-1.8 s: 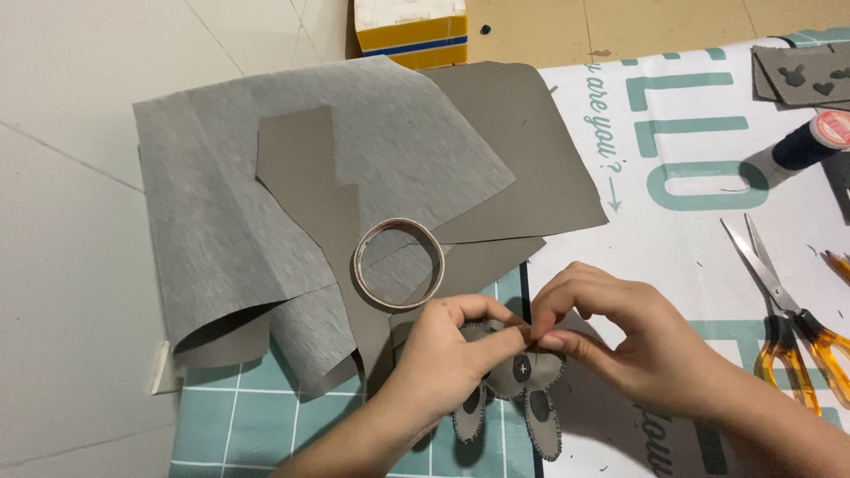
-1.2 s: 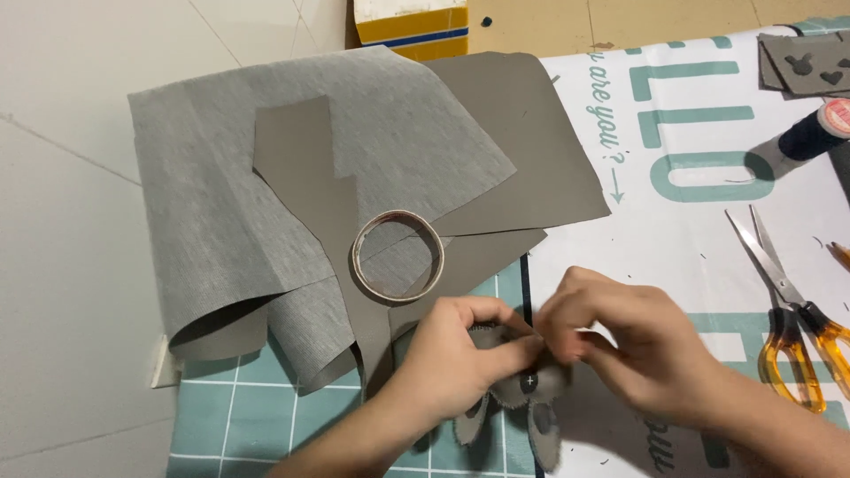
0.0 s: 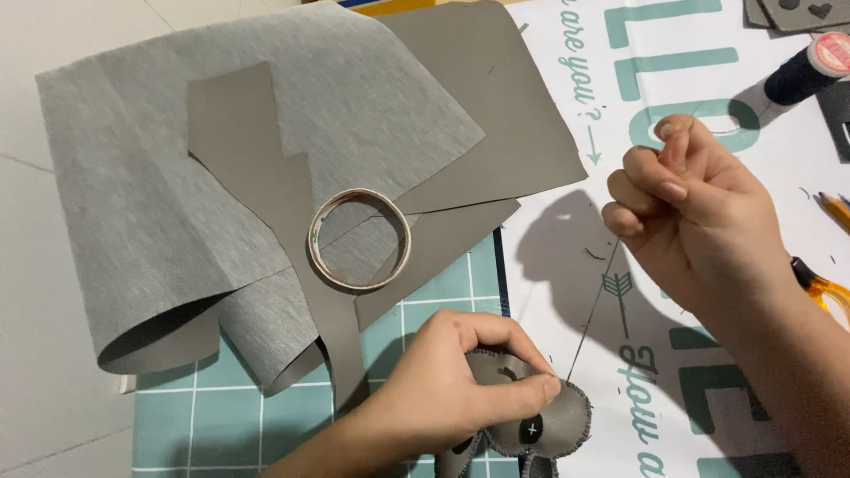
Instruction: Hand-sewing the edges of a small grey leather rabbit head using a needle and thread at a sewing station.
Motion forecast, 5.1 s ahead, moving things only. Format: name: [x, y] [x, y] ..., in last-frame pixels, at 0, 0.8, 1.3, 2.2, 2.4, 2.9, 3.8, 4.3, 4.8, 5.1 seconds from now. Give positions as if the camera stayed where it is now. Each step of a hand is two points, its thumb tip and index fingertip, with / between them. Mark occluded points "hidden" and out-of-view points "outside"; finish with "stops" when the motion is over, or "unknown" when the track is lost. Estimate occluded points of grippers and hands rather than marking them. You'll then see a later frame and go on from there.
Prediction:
grey leather rabbit: [529, 409] [492, 335] [504, 320] [494, 326] [492, 326] [525, 312] [517, 314] [489, 347] [494, 374] [491, 374]
sewing needle with dark thread: [664, 149] [539, 317] [543, 291] [526, 304] [524, 304] [617, 254] [573, 349] [560, 343] [538, 343] [530, 345]
left hand: [554, 385]/[545, 389] [525, 330]/[521, 315] [505, 304]/[507, 299] [520, 326]/[518, 303] [520, 322]/[516, 303] [515, 316]/[509, 318] [522, 368]/[532, 361] [527, 345]/[517, 336] [514, 340]/[507, 338] [512, 340]/[506, 336]
right hand: [655, 139]/[670, 149] [546, 331]/[543, 333] [553, 305]/[556, 307] [538, 313]/[535, 317] [538, 311]/[532, 316] [629, 270]/[603, 223] [635, 314]/[583, 318] [612, 283]/[569, 323] [557, 311]/[550, 334] [545, 321]/[540, 339]

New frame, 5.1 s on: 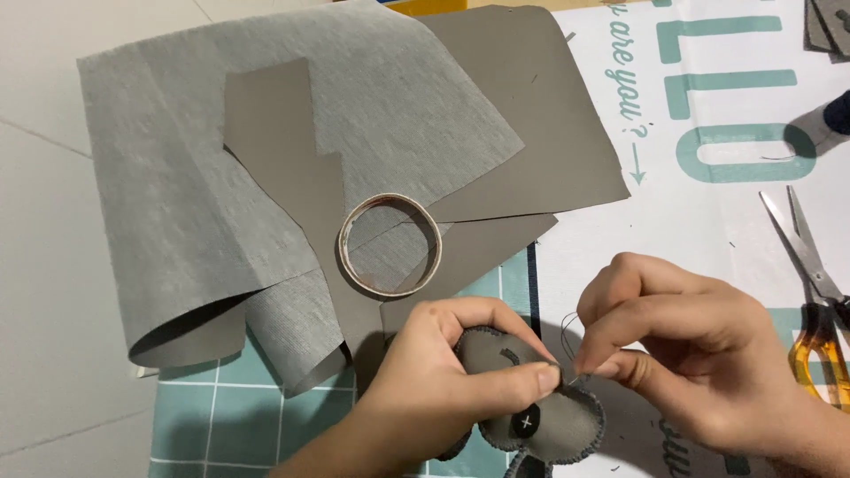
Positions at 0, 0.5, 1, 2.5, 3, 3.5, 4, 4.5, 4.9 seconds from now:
grey leather rabbit: [529, 405] [513, 355] [520, 367] [531, 367] [536, 374] [546, 400] [554, 420] [536, 368] [576, 335]
sewing needle with dark thread: [574, 380] [549, 323] [556, 332] [556, 338] [559, 348] [679, 228] [738, 185] [713, 217] [614, 355]
left hand: [554, 373]/[545, 366] [534, 323]/[520, 321] [542, 333]/[525, 328] [543, 338]/[530, 337] [552, 353]/[528, 343] [571, 375]/[551, 369] [576, 398]/[554, 393] [562, 366]/[557, 362] [550, 361]/[568, 363]
right hand: [592, 356]/[584, 374] [563, 325]/[549, 326] [572, 317]/[570, 336] [575, 327]/[571, 346] [590, 325]/[581, 361] [675, 226]/[669, 229] [715, 250]/[744, 167] [729, 217]/[707, 211] [661, 307]/[633, 335]

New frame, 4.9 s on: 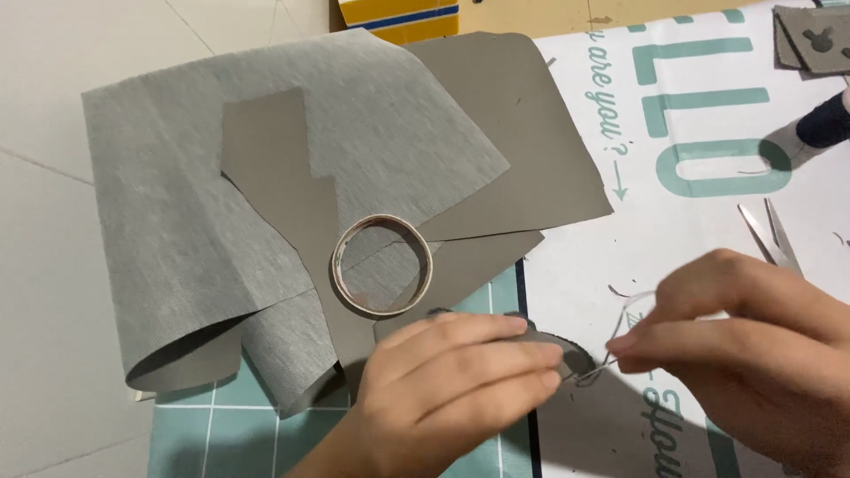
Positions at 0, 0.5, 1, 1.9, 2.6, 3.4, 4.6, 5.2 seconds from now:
grey leather rabbit: [558, 351] [550, 354] [547, 355] [564, 374] [523, 411] [522, 388] [521, 383] [530, 392]
sewing needle with dark thread: [598, 369] [598, 386] [596, 387] [583, 384] [554, 372] [555, 352] [546, 357] [563, 347]
left hand: [533, 376]/[551, 378] [544, 398]/[552, 395] [542, 393]/[549, 392] [549, 377]/[548, 386] [545, 379]/[533, 371] [538, 354]/[526, 352] [540, 349]/[521, 351] [547, 366]/[525, 361]
right hand: [641, 321]/[615, 349] [645, 360]/[610, 365] [638, 358]/[608, 365] [632, 354]/[600, 370] [576, 371]/[569, 381] [566, 343]/[558, 349] [555, 345]/[557, 361] [576, 336]/[586, 348]

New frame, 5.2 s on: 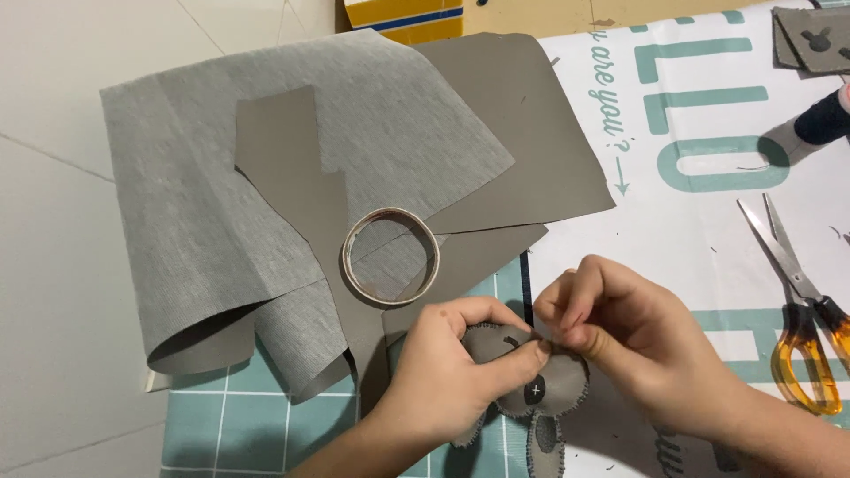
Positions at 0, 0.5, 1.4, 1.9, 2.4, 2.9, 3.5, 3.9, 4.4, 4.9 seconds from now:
grey leather rabbit: [531, 377] [545, 413] [546, 417] [540, 399] [478, 305] [498, 329] [515, 350] [509, 346] [548, 396] [546, 395]
sewing needle with dark thread: [563, 332] [655, 229] [793, 189] [731, 289] [657, 362] [696, 312] [570, 325] [578, 340] [608, 352] [616, 356]
left hand: [548, 352]/[527, 348] [570, 384]/[555, 379] [568, 393]/[551, 389] [559, 376]/[545, 375] [495, 286]/[489, 293] [504, 298]/[494, 303] [531, 332]/[526, 332] [527, 327]/[518, 332] [569, 375]/[554, 374] [565, 375]/[549, 374]
right hand: [576, 321]/[586, 332] [637, 262]/[652, 235] [820, 175]/[792, 192] [846, 196]/outside [782, 307]/[758, 314] [800, 245]/[768, 247] [592, 337]/[577, 325] [590, 352]/[595, 350] [579, 320]/[659, 354] [602, 312]/[690, 352]

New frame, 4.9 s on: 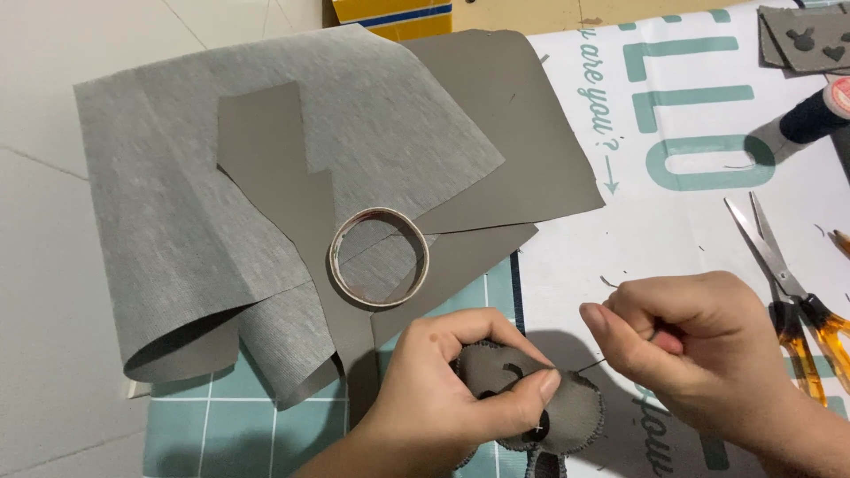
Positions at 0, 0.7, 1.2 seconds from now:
grey leather rabbit: [534, 401] [518, 366] [533, 346]
sewing needle with dark thread: [604, 360] [564, 343] [726, 196]
left hand: [553, 381]/[537, 379] [548, 360]/[547, 350] [531, 349]/[527, 341]
right hand: [590, 315]/[677, 355] [574, 355]/[570, 356] [714, 223]/[679, 179]

